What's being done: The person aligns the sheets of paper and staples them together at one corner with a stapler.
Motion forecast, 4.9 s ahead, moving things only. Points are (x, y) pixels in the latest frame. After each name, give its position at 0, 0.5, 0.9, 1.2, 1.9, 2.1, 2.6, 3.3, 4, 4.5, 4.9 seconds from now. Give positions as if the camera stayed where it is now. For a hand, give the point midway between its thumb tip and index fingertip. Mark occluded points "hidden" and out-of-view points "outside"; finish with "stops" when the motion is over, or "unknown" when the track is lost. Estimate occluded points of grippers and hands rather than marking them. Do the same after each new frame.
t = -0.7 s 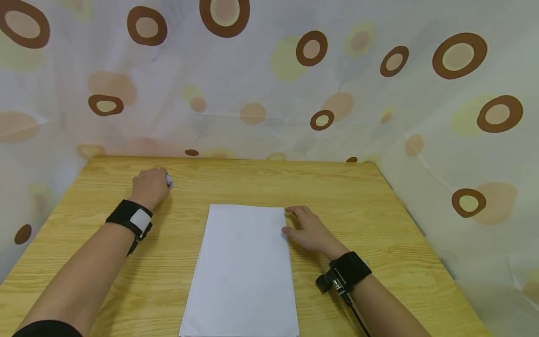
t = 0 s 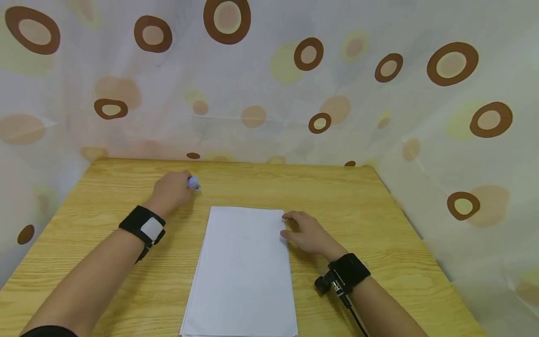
small light blue stapler: (193, 183) (233, 192) (258, 201) (270, 202) (288, 203) (288, 206) (293, 209) (293, 213) stops
left hand: (202, 184) (242, 193) (266, 202) (276, 204) (294, 209) (294, 211) (281, 216) (277, 223) stops
right hand: (288, 222) (284, 209) (275, 205) (279, 202) (284, 198) (285, 199) (295, 206) (295, 208) stops

